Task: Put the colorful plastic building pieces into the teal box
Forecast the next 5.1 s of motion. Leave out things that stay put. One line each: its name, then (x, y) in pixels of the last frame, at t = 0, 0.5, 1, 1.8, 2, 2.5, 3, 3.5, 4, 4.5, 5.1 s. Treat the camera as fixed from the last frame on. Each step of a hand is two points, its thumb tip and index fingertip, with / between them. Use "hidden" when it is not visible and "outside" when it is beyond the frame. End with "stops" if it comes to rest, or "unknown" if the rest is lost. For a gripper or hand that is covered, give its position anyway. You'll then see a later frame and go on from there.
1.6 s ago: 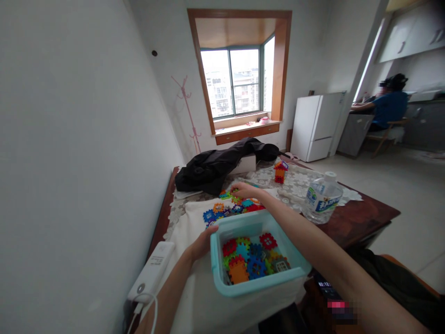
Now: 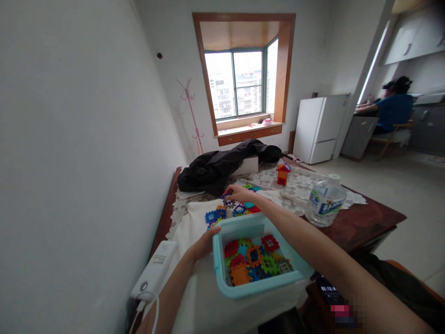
purple piece with white window: (227, 197) (229, 197) (226, 194) (254, 270) stops
gray piece with white window: hidden hidden hidden hidden hidden (220, 214) (221, 206) (223, 183) (223, 202) (223, 205) (239, 241)
lime green window piece: hidden hidden hidden hidden hidden hidden hidden (220, 193) (223, 216) (225, 218) (242, 254)
yellow gear piece: hidden hidden hidden hidden hidden hidden hidden (225, 197) (232, 217) (228, 246) (228, 246)
right hand: (228, 198)/(226, 195) (230, 199)/(230, 198) (224, 188)/(225, 190) (241, 215)/(233, 210) (235, 206)/(230, 204) (224, 216)/(215, 212) (224, 212)/(219, 208) (224, 190)/(221, 185) (224, 202)/(221, 201) (222, 205)/(220, 201) (240, 216)/(234, 203)

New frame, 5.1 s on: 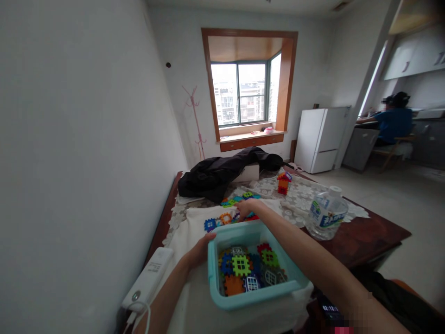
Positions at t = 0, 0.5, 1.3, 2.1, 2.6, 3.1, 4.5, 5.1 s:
teal square piece: (237, 216) (237, 218) (239, 213) (263, 278) stops
lime green window piece: hidden hidden hidden hidden hidden hidden (229, 222) (230, 265)
left hand: (217, 233)/(232, 240) (218, 233)/(232, 239) (217, 232)/(231, 237) (217, 232)/(230, 236) (217, 232)/(230, 233) (217, 233)/(230, 237) (218, 234)/(232, 231) (217, 233)/(231, 240)
right hand: (239, 225)/(233, 211) (241, 223)/(238, 220) (241, 210)/(232, 209) unknown

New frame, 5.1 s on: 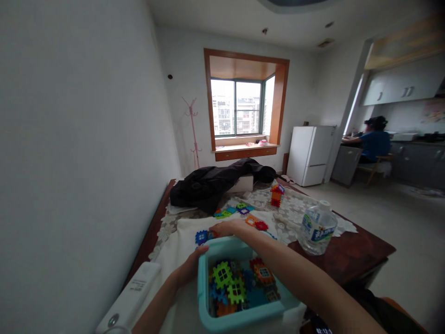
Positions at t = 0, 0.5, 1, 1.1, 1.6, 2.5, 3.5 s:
right hand: (215, 242)/(208, 236) (215, 244)/(206, 237) (215, 245)/(211, 241) (215, 246)/(211, 243) (214, 230)/(213, 230) (206, 231)/(209, 229) (217, 239)/(216, 236)

